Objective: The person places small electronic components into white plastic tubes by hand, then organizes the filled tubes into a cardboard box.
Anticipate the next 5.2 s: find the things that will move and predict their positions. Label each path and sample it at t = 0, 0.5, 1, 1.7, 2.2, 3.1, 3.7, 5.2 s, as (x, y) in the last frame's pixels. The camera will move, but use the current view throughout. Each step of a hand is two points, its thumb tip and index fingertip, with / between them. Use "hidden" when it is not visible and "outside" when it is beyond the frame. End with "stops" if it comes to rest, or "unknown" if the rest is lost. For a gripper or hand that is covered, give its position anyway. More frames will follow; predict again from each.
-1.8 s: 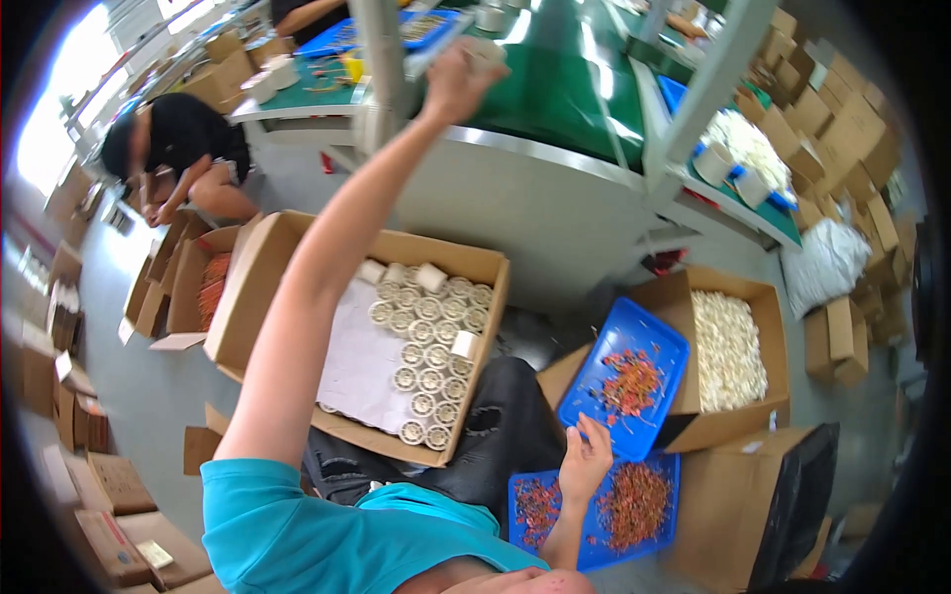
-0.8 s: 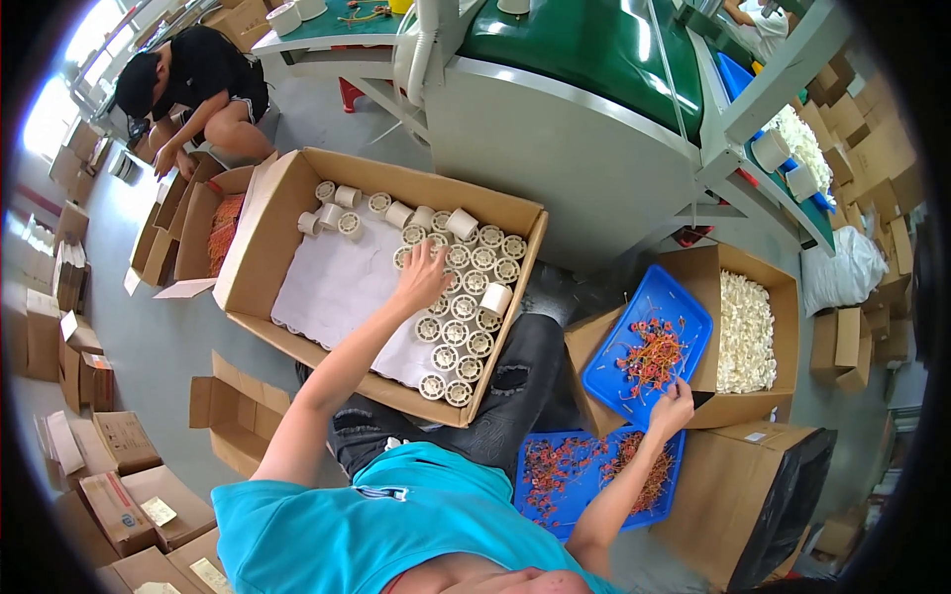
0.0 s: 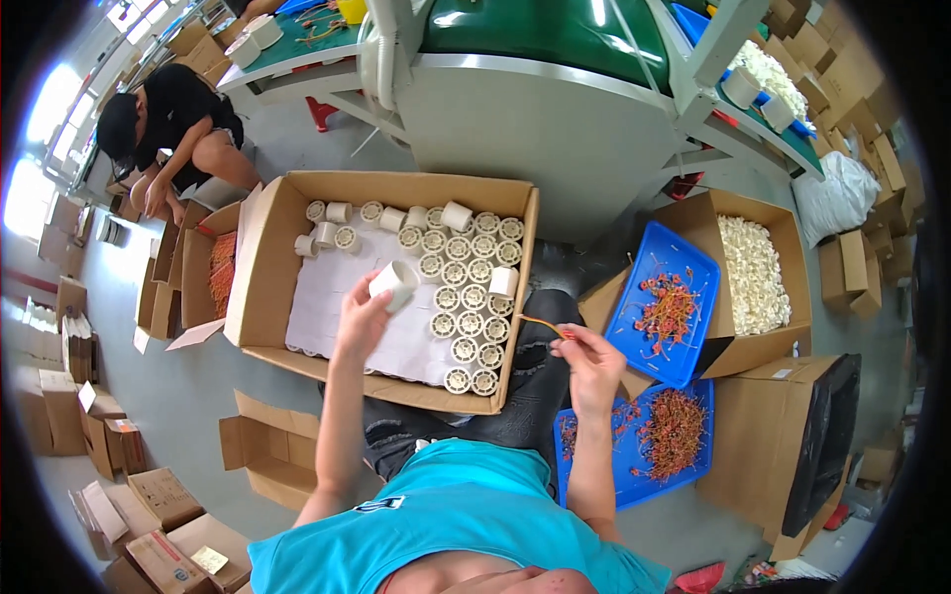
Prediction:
white plastic tube: (394, 284) (432, 392) (429, 362) (434, 370) (439, 369) (463, 377) (476, 369) (506, 337)
small red component with orange wires: (553, 327) (492, 359) (534, 321) (462, 379) (465, 378) (471, 369) hidden hidden
left hand: (397, 296)/(395, 270) (453, 420)/(448, 361) (461, 382)/(435, 342) (465, 374)/(435, 342) (464, 374)/(447, 342) (479, 379)/(475, 351) (483, 373)/(484, 344) (502, 344)/(514, 315)
right hand: (566, 343)/(567, 326) (497, 364)/(490, 346) (539, 347)/(546, 329) (490, 390)/(485, 376) (490, 388)/(491, 373) (465, 383)/(463, 367) (473, 375)/(470, 358) (506, 340)/(510, 328)

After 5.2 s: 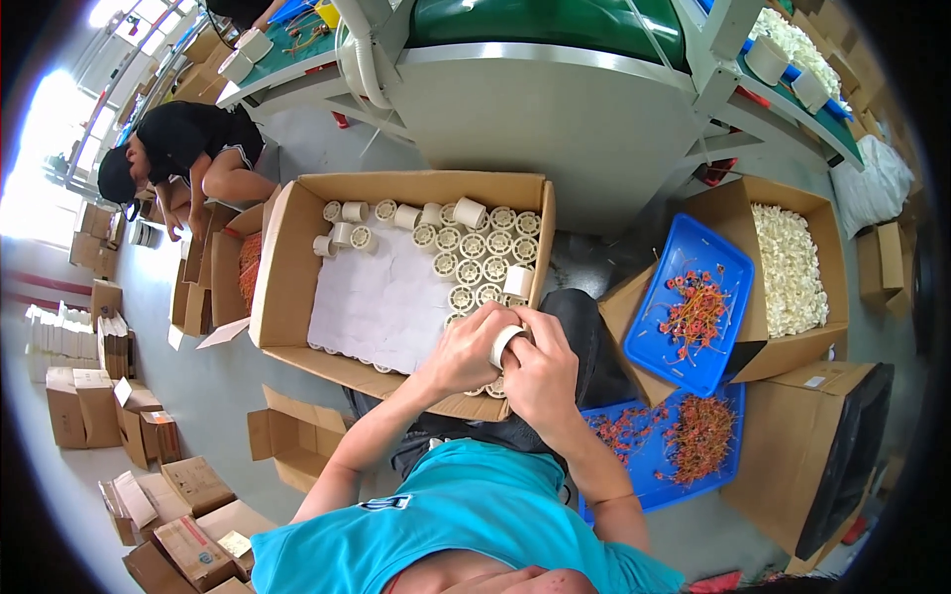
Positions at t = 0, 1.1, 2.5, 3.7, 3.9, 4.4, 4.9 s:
white plastic tube: (507, 346) (468, 334) outside outside stops
white plastic tube: (519, 282) (519, 282) (519, 282) (489, 274) (451, 316) (427, 374) (430, 385)
small red component with orange wires: hidden hidden hidden (745, 339) (631, 337) (477, 350) (491, 355)
left hand: (506, 352)/(516, 323) (486, 325)/(471, 301) outside (498, 280)/(495, 255) (437, 300)/(470, 292) (454, 409)/(442, 368) (454, 417)/(443, 375)
right hand: (507, 349)/(511, 337) (480, 343)/(477, 330) (692, 360)/(705, 350) (748, 344)/(757, 335) (637, 335)/(642, 321) (484, 358)/(473, 337) (500, 357)/(495, 341)

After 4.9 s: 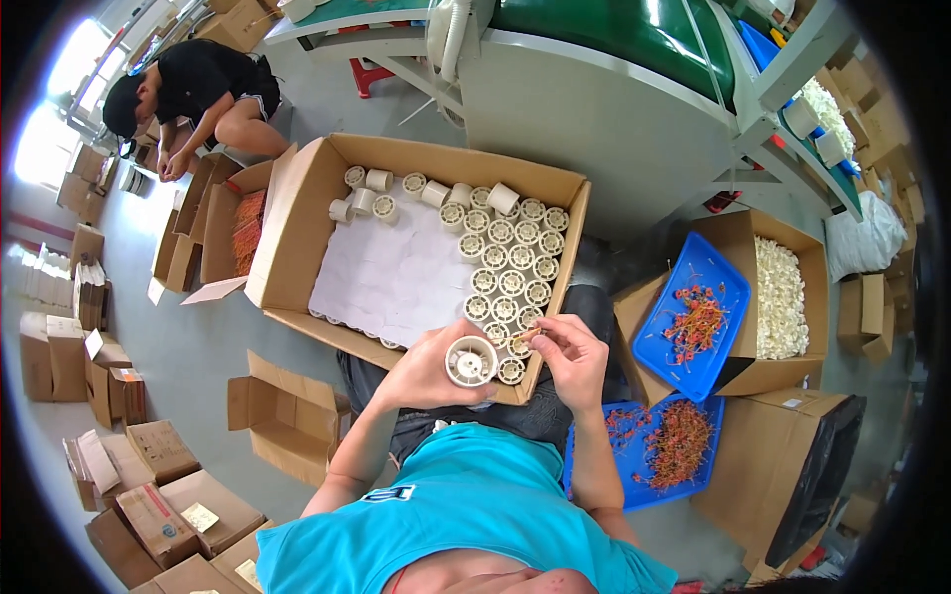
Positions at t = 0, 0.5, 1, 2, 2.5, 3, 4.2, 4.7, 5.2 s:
white plastic tube: (471, 361) (460, 318) (483, 340) (490, 337) (500, 347) (505, 351) (524, 359) (541, 345) (608, 81)
small red component with orange wires: (528, 337) (541, 354) (523, 348) (527, 344) hidden hidden hidden hidden hidden
left hand: (490, 395)/(485, 352) (494, 339)/(454, 296) (498, 342)/(483, 318) (498, 351)/(495, 310) (513, 363)/(509, 323) (517, 373)/(516, 332) (526, 369)/(537, 340) (534, 359)/(551, 328) (605, 125)/(602, 69)
right hand: (537, 340)/(534, 324) (552, 359)/(559, 341) (542, 353)/(548, 334) (541, 348)/(548, 331) (509, 351)/(505, 334) (508, 358)/(500, 343) (529, 360)/(521, 349) (543, 349)/(542, 335) (667, 317)/(678, 303)

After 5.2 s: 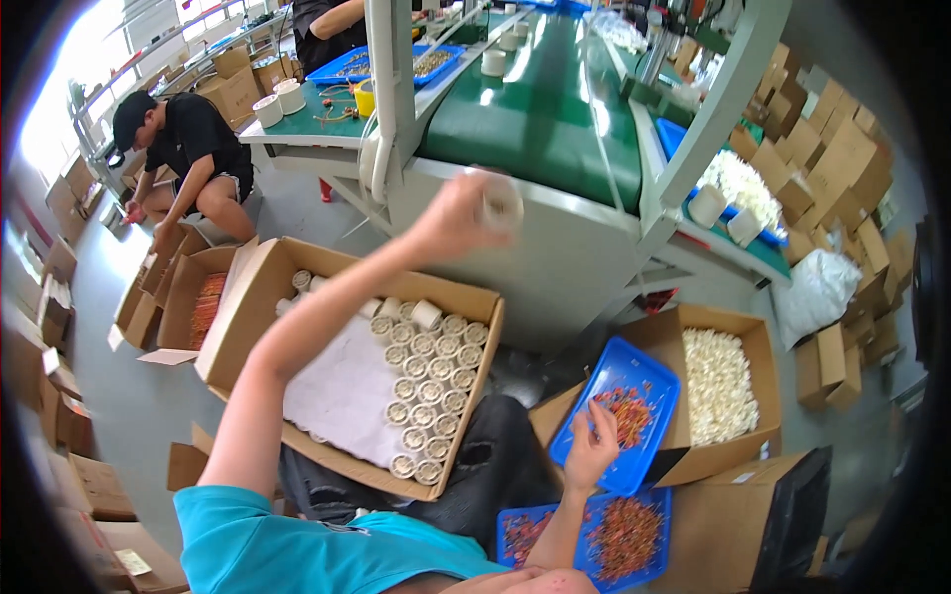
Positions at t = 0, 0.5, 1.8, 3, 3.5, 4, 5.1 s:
white plastic tube: (498, 205) hidden (481, 74) stops
white plastic tube: (395, 355) hidden (383, 348) (395, 442) (418, 488) (397, 427) (423, 444)
small red component with orange wires: hidden hidden (557, 431) (457, 431) (457, 442) (466, 450) hidden
left hand: (502, 245)/(501, 192) (490, 123)/(468, 86) (398, 360)/(395, 337) (416, 462)/(411, 426) (421, 512)/(433, 479) (421, 434)/(402, 404) (428, 447)/(432, 422)
right hand: (574, 419)/(586, 405) (612, 461)/(623, 452) (559, 441)/(565, 432) (465, 437)/(461, 419) (463, 442)/(464, 427) (484, 450)/(492, 437) (417, 449)/(418, 432)

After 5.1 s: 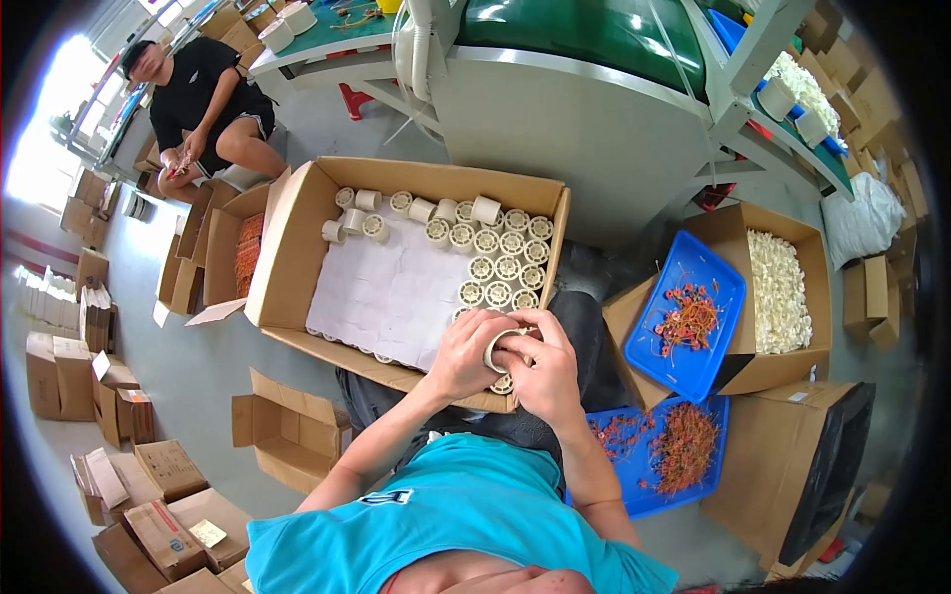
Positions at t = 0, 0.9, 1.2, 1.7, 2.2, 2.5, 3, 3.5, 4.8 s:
white plastic tube: (504, 350) (508, 350) (507, 347) (518, 91) outside outside stops
white plastic tube: (437, 232) (437, 232) (437, 232) (437, 232) (437, 232) (437, 232) (430, 235) (423, 238) (480, 326)
small red component with orange wires: hidden hidden hidden hidden hidden (694, 346) (715, 337) (690, 337) (572, 319)
left hand: (509, 353)/(514, 324) (505, 352)/(518, 323) (506, 349)/(519, 319) (540, 113)/(517, 74) outside (491, 107)/(491, 82) (451, 243)/(456, 211) (434, 254)/(432, 227) (503, 339)/(481, 300)
right hand: (499, 356)/(500, 337) (503, 352)/(502, 336) (504, 345)/(505, 331) (636, 336)/(649, 319) (697, 357)/(705, 353) (697, 350)/(703, 346) (718, 344)/(729, 335) (696, 344)/(704, 336) (583, 331)/(590, 318)

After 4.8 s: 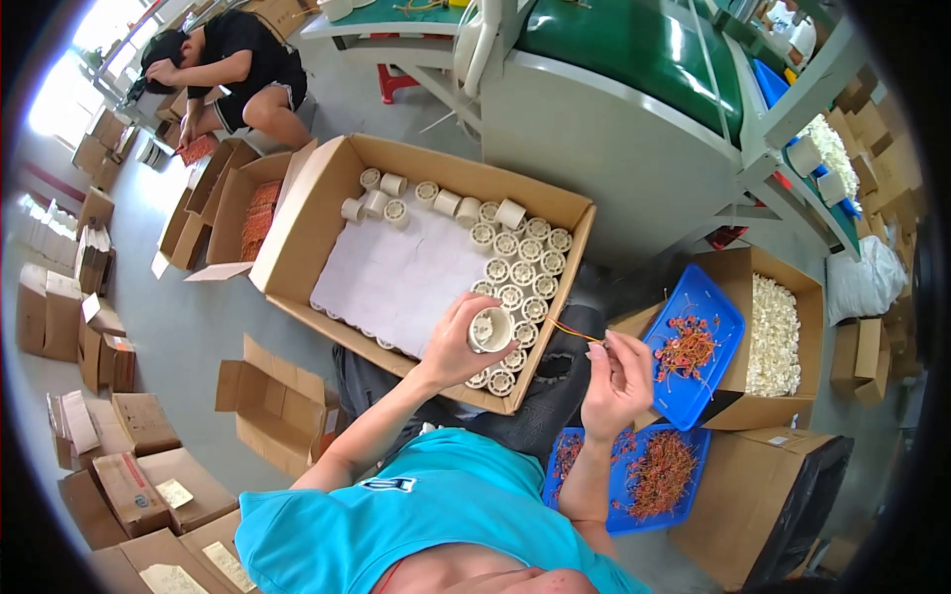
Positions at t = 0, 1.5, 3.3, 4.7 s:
white plastic tube: (490, 330) (508, 361) (559, 19) (563, 4)
left hand: (511, 345)/(497, 305) (515, 363)/(524, 337) (596, 34)/(568, 2) (470, 235)/(472, 217)
right hand: (591, 348)/(600, 337) (508, 366)/(511, 350) (674, 376)/(683, 370) (682, 380)/(696, 369)

